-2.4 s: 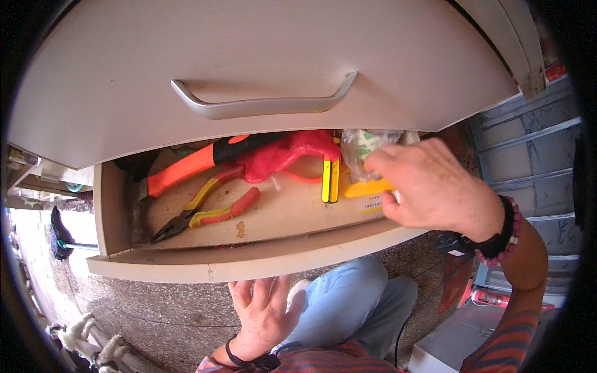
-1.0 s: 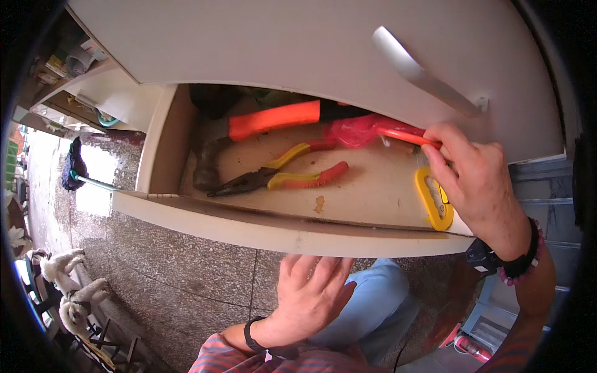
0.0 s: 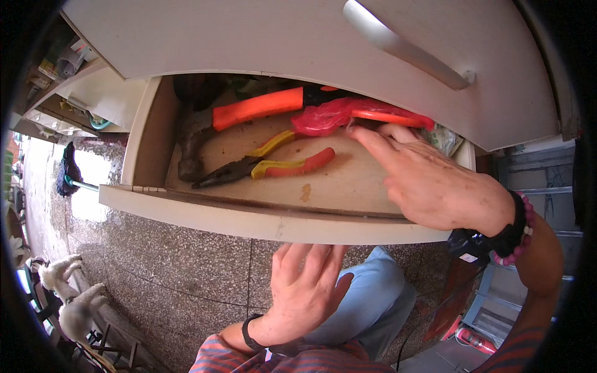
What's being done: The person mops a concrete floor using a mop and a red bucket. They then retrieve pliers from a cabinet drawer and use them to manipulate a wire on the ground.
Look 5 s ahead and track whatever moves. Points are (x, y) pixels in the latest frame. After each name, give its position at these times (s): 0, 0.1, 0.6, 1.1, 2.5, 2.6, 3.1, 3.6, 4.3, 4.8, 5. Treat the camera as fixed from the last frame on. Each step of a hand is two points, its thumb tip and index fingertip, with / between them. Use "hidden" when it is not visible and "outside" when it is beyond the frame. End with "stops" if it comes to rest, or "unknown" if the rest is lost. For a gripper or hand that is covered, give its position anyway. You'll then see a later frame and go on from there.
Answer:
white cabinet drawer: (280, 227) (279, 225) (279, 226) (280, 222) (275, 222) (277, 223) (275, 223) (277, 219) (326, 218) (370, 151) (355, 108)
dark metal utility blade: hidden hidden (360, 157) (360, 157) (361, 157) (359, 158) (343, 166) (342, 168) (379, 160) (502, 234) (451, 272)
left hand: (341, 278)/(344, 241) (341, 277)/(343, 240) (343, 277)/(347, 241) (340, 276)/(346, 239) (335, 274)/(346, 240) (337, 277)/(349, 242) (335, 279)/(346, 244) (333, 278)/(344, 239) (312, 269)/(325, 233) (313, 182)/(314, 152) (306, 134)/(305, 98)
right hand: (396, 173)/(366, 128) (395, 172)/(365, 124) (404, 151)/(389, 130) (409, 146)/(409, 142) (376, 163)/(382, 152) (375, 164)/(381, 154) (367, 173)/(376, 162) (357, 174)/(366, 164) (402, 176)/(405, 167) (495, 242)/(496, 232) (449, 269)/(447, 267)

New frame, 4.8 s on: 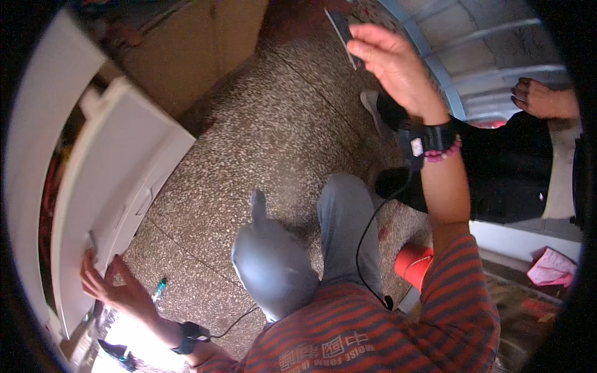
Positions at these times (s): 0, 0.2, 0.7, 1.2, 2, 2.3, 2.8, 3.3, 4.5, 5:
white cabinet drawer: (103, 196) (131, 155) (323, 185) stops
dark metal utility blade: (342, 37) (375, 111) (362, 167) (361, 162) (355, 162) (353, 162) (352, 163) (351, 165) (349, 177) (350, 174)
left hand: (115, 250)/(93, 243) (88, 232)/(65, 228) (118, 203)/(86, 197) (317, 152)/(326, 146) (354, 156)/(352, 155) (354, 158)/(350, 154) (354, 159)/(350, 155) (353, 161)/(349, 157) (339, 180)/(336, 177) (345, 185)/(348, 176)
right hand: (358, 51)/(348, 40) (374, 109)/(372, 108) (368, 165)/(366, 167) (370, 163)/(369, 164) (363, 160)/(363, 161) (361, 159)/(361, 161) (360, 160)/(359, 160) (359, 161)/(358, 162) (355, 175)/(356, 177) (352, 176)/(350, 178)

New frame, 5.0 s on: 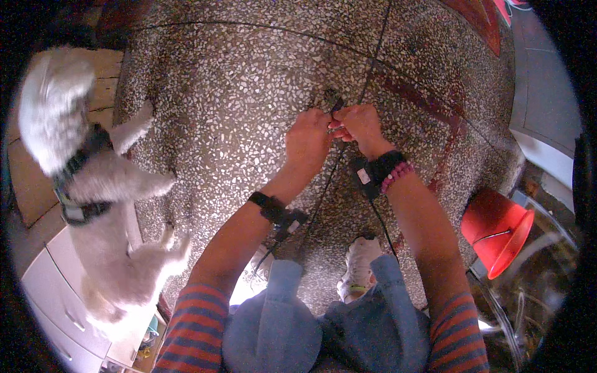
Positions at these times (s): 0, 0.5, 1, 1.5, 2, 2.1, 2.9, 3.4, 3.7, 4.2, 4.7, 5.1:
dark metal utility blade: (336, 110) (334, 127) (334, 125) (335, 120) (335, 115) (335, 114) (336, 98) (343, 109) (339, 91) (341, 119) (348, 137) (352, 141)
left hand: (329, 135)/(327, 119) (328, 141)/(321, 129) (328, 115)/(328, 130) (327, 115)/(326, 126) (322, 110)/(325, 121) (323, 109)/(326, 120) (322, 91)/(325, 102) (326, 103)/(324, 113) (322, 91)/(317, 95) (309, 146)/(311, 150) (307, 184)/(311, 189) (292, 194)/(296, 197)
right hand: (339, 112)/(337, 118) (340, 121)/(343, 119) (339, 133)/(344, 130) (348, 133)/(344, 143) (350, 125)/(347, 137) (351, 122)/(348, 134) (348, 108)/(344, 120) (357, 113)/(353, 126) (353, 98)/(347, 111) (355, 136)/(351, 138) (366, 143)/(367, 139) (371, 143)/(375, 140)

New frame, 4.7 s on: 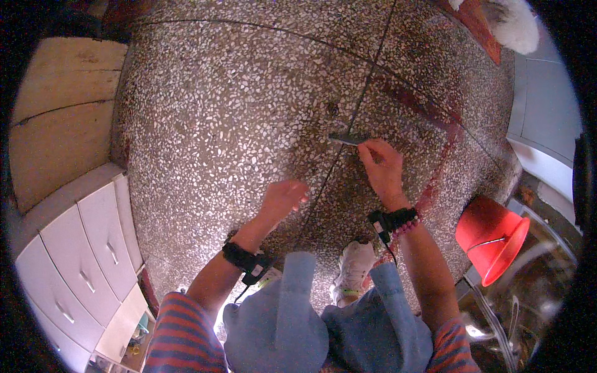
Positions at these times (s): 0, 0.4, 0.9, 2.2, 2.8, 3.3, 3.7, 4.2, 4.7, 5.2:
dark metal utility blade: (346, 140) (350, 144) (350, 81) (329, 124) (305, 172) (418, 243) (347, 322) outside outside outside
left hand: (303, 186)/(307, 191) (288, 195)/(291, 199) (279, 201)/(283, 203) (250, 219)/(256, 217) (223, 338)/(230, 333) outside outside outside outside outside
right hand: (364, 147)/(365, 143) (368, 147)/(373, 144) (367, 85)/(367, 82) (353, 122)/(353, 119) (322, 181)/(324, 176) (432, 256)/(433, 243) (357, 335)/(360, 320) outside outside outside

